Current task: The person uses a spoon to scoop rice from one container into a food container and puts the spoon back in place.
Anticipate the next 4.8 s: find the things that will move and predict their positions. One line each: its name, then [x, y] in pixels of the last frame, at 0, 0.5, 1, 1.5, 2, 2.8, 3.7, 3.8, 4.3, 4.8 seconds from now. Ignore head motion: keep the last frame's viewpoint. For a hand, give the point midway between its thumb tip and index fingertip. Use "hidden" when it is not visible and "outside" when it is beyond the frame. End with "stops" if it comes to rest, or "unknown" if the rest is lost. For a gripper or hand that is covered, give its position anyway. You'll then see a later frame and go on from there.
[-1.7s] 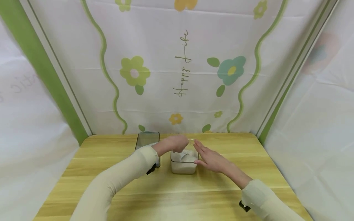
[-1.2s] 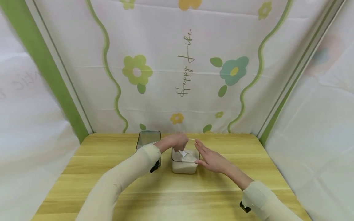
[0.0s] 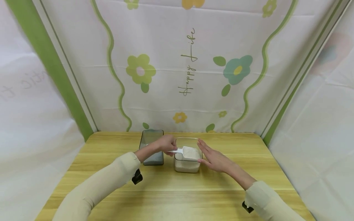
white plastic scoop: [187, 152] [183, 150] [175, 143] [160, 136] [145, 136] [143, 138] [145, 137] [145, 138] [149, 137] [150, 139]
left hand: [176, 153] [171, 153] [161, 148] [146, 144] [133, 144] [132, 146] [134, 148] [134, 148] [135, 146] [136, 149]

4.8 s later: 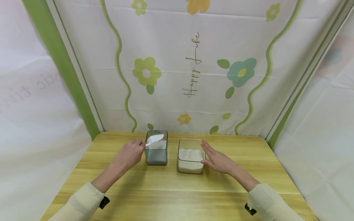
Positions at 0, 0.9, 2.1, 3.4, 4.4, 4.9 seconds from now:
white plastic scoop: [154, 139] [165, 139] [193, 152] [191, 153] [191, 152] [188, 149]
left hand: [141, 148] [155, 146] [195, 147] [186, 149] [181, 149] [177, 148]

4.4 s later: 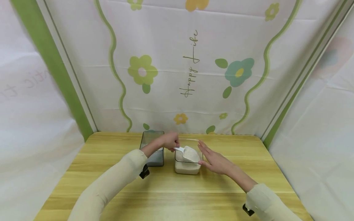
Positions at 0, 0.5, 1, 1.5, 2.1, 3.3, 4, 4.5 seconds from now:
white plastic scoop: [188, 153] [186, 151] [180, 146] [168, 140] [149, 138] [139, 139] [141, 139] [142, 139]
left hand: [178, 150] [174, 149] [167, 148] [154, 145] [136, 145] [128, 146] stops

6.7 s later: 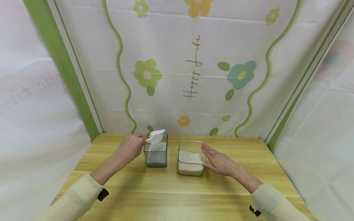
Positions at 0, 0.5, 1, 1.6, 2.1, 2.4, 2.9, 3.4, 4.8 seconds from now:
white plastic scoop: [155, 136] [178, 140] [191, 148] [193, 156] [192, 157] [192, 157] [192, 158] [192, 157] [188, 151]
left hand: [145, 144] [168, 144] [180, 149] [191, 149] [191, 151] [188, 153] [188, 153] [185, 152] [177, 147]

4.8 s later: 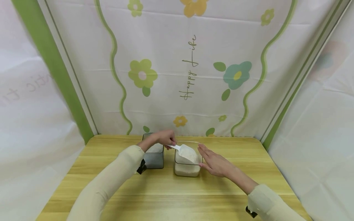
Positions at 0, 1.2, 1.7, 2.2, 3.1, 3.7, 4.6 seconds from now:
white plastic scoop: [185, 152] [159, 142] [145, 141] [142, 140] [139, 138] [142, 137] [162, 142]
left hand: [174, 148] [143, 143] [131, 143] [128, 142] [126, 140] [131, 140] [149, 144]

